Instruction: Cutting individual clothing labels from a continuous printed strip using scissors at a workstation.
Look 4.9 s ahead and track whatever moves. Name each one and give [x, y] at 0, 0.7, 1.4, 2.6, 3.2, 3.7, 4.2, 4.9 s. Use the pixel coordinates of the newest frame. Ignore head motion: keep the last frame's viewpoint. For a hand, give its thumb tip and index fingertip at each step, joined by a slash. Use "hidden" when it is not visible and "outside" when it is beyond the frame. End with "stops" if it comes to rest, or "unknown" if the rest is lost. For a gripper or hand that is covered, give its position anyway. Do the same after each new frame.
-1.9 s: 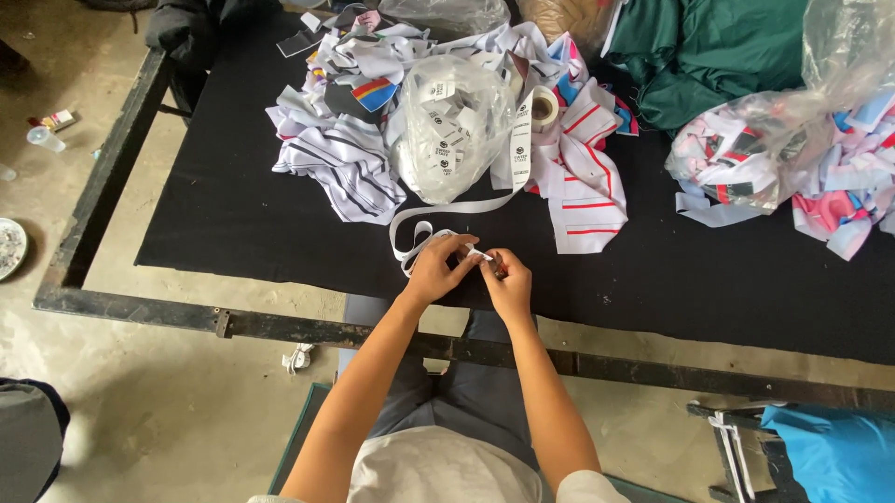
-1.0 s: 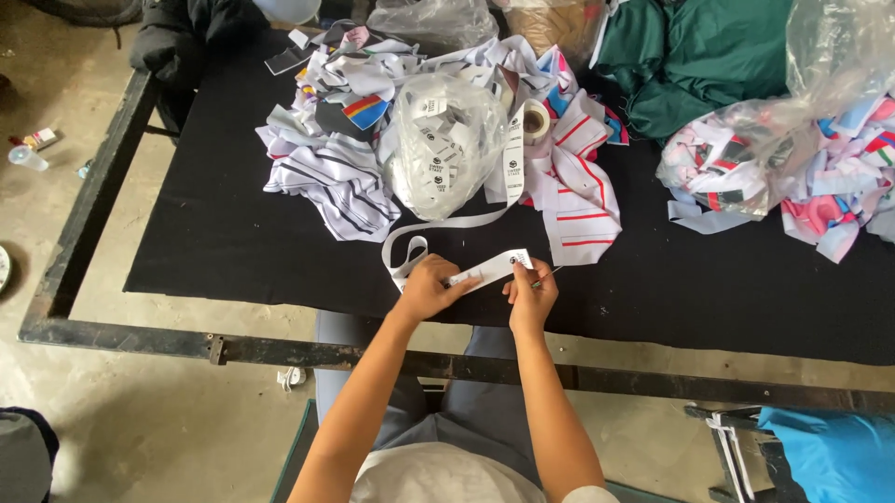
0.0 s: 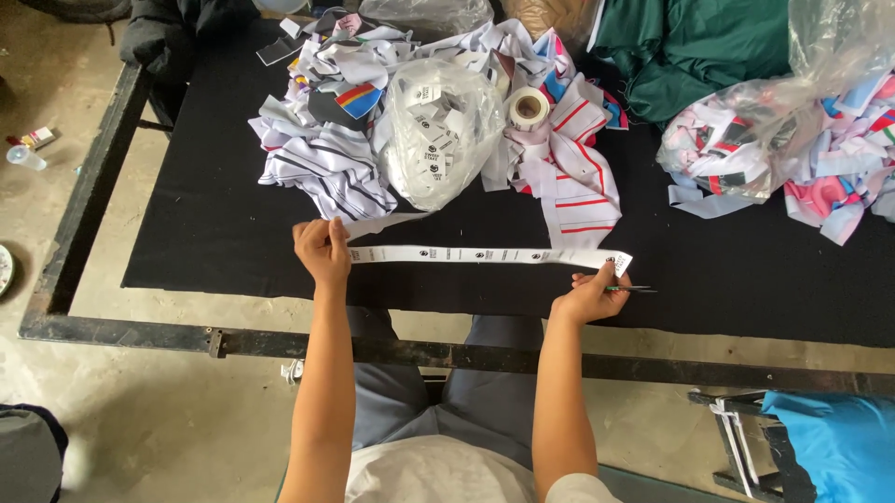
white printed label strip: [468, 254] [424, 256] [423, 247] [473, 259] [470, 259] [472, 260] [481, 248] [458, 261]
small thread snips with red and green handles: [629, 289] [501, 289] [490, 295] [548, 267] [596, 275] [604, 283] [605, 280] [593, 279]
left hand: [338, 216]/[349, 240] [463, 240]/[485, 273] [385, 219]/[386, 216] [463, 263]/[455, 263] [408, 239]/[402, 264] [389, 227]/[393, 244] [431, 270]/[426, 262] [364, 223]/[362, 248]
right hand: [609, 266]/[614, 269] [499, 263]/[494, 261] [482, 274]/[476, 276] [514, 256]/[516, 252] [560, 253]/[567, 255] [581, 260]/[588, 261] [583, 259]/[585, 258] [563, 275]/[559, 282]

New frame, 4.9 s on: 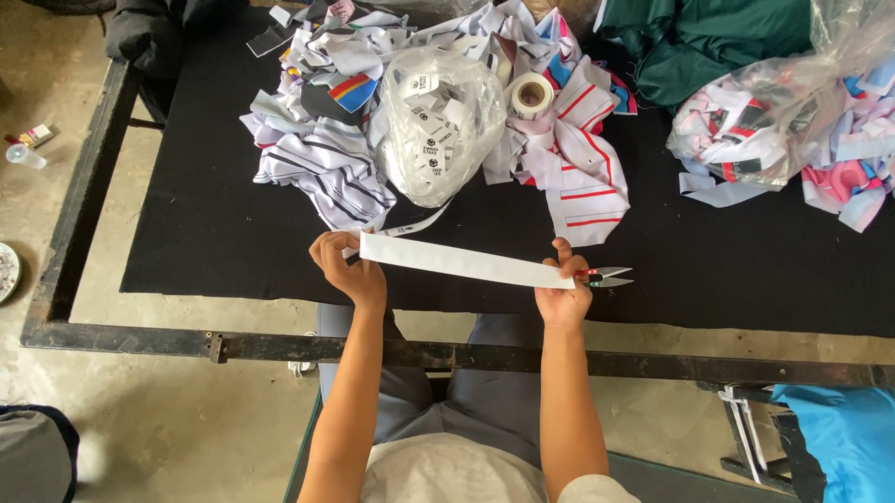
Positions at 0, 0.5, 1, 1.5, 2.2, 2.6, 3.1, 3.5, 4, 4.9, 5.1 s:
white printed label strip: [461, 261] [470, 277] [484, 265] [475, 250] [469, 243] [469, 237] [454, 237] [452, 245] stops
small thread snips with red and green handles: [603, 277] [607, 277] [611, 281] [611, 276] [608, 278] [596, 276] [490, 300] [499, 290] [508, 282] stops
left hand: [363, 224]/[361, 250] [419, 261]/[429, 245] [430, 271]/[422, 276] [381, 226]/[383, 238] [356, 220]/[364, 233] [387, 223]/[367, 219] [474, 280]/[480, 262] [474, 283]/[466, 269] [479, 284]/[475, 270] [474, 274]/[470, 272] [475, 275]/[471, 270]
right hand: [571, 272]/[567, 280] [575, 264]/[579, 264] [595, 265]/[593, 271] [589, 260]/[589, 266] [574, 255]/[575, 256] [564, 249]/[565, 247] [471, 275]/[469, 280] [475, 275]/[479, 273] [481, 270]/[482, 269] stops

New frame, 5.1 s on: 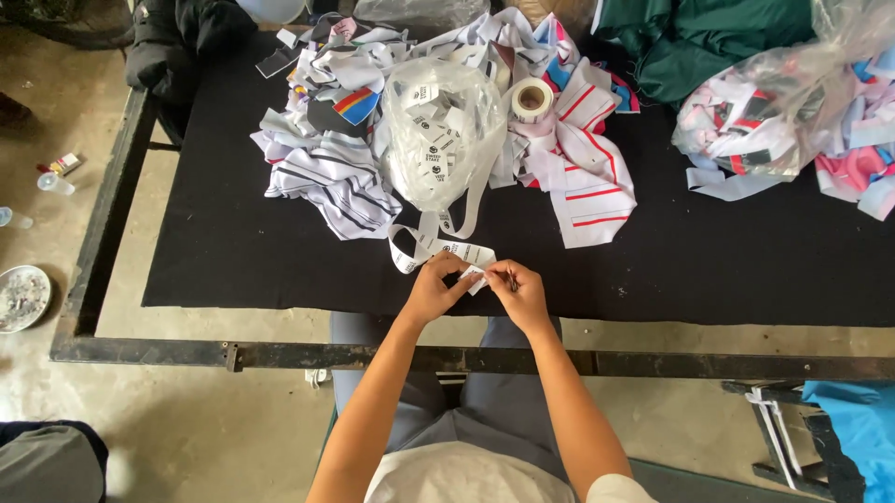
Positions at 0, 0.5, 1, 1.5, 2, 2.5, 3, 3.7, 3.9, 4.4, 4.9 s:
small thread snips with red and green handles: [510, 281] [510, 282] [509, 276] [491, 271] [493, 269] [487, 271] stops
right hand: [487, 275]/[486, 274] [487, 275]/[485, 274] [489, 274]/[490, 263] [481, 280]/[485, 278] [482, 277]/[484, 255] [483, 279]/[480, 261] [483, 281]/[481, 262] [483, 282]/[481, 264] stops

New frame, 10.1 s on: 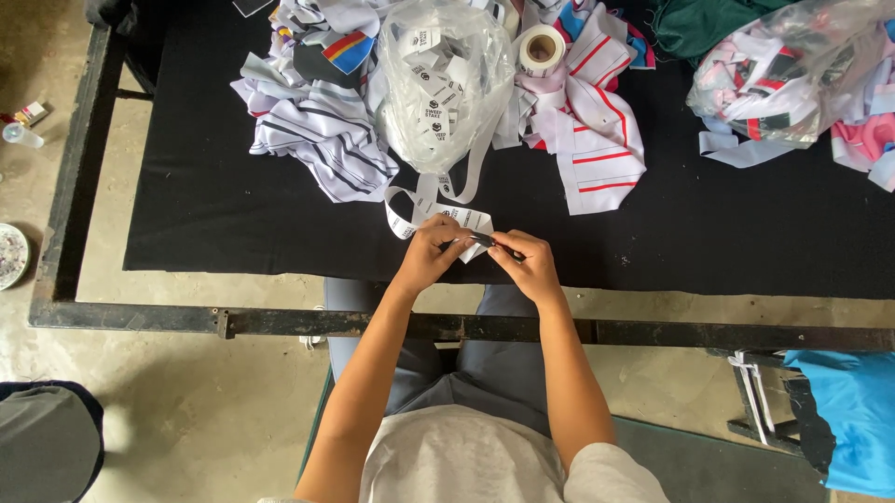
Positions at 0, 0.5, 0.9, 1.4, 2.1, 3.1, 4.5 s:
white printed label strip: [453, 214] [454, 215] [458, 217] [527, 230] [532, 195] [464, 204] [459, 225]
small thread snips with red and green handles: [492, 243] [494, 240] [499, 253] [688, 212] [739, 196] [482, 300] [567, 243]
left hand: [474, 240]/[476, 236] [475, 240]/[477, 237] [484, 250]/[484, 233] [472, 246]/[462, 245] [386, 184]/[387, 196] [470, 243]/[488, 247] [420, 220]/[405, 192]
right hand: [488, 248]/[486, 237] [491, 247]/[490, 236] [484, 256]/[488, 250] [656, 208]/[664, 219] [705, 193]/[714, 203] [479, 297]/[475, 294] [536, 249]/[539, 258]

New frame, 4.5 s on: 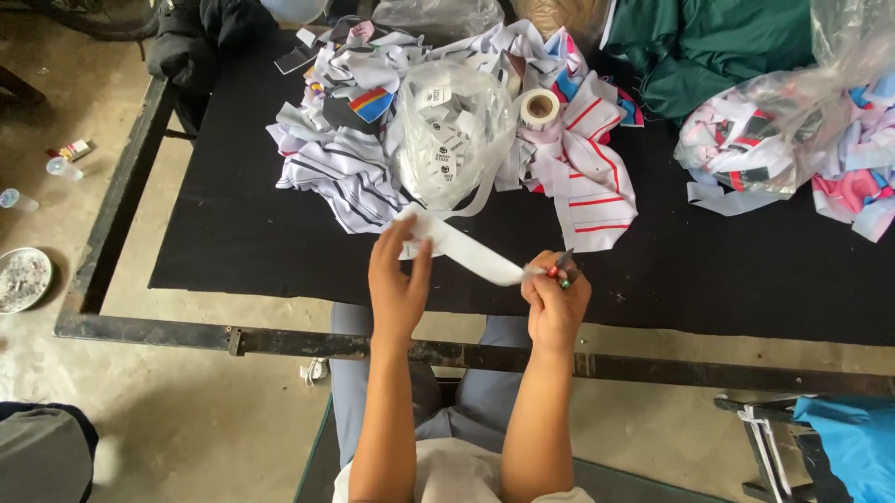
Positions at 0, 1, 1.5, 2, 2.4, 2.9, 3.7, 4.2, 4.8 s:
white printed label strip: [461, 247] [497, 281] [475, 251] [456, 263] [440, 249] [448, 232] [486, 242] [479, 251] [472, 279]
small thread snips with red and green handles: [561, 268] [578, 254] [523, 270] [514, 275] [484, 294] [506, 286] [631, 279] [659, 291] [529, 260]
left hand: [426, 240]/[414, 216] [498, 283]/[496, 279] [481, 259]/[478, 262] [432, 241]/[440, 238] [407, 240]/[412, 235] [415, 243]/[417, 242] [375, 235]/[379, 239] [315, 255]/[319, 255] [432, 236]/[432, 238]
right hand: [532, 273]/[535, 281] [554, 255]/[543, 246] [490, 280]/[492, 277] [492, 288]/[492, 289] [457, 291]/[437, 298] [477, 279]/[473, 239] [597, 258]/[608, 227] [626, 266]/[642, 243] [512, 270]/[527, 246]

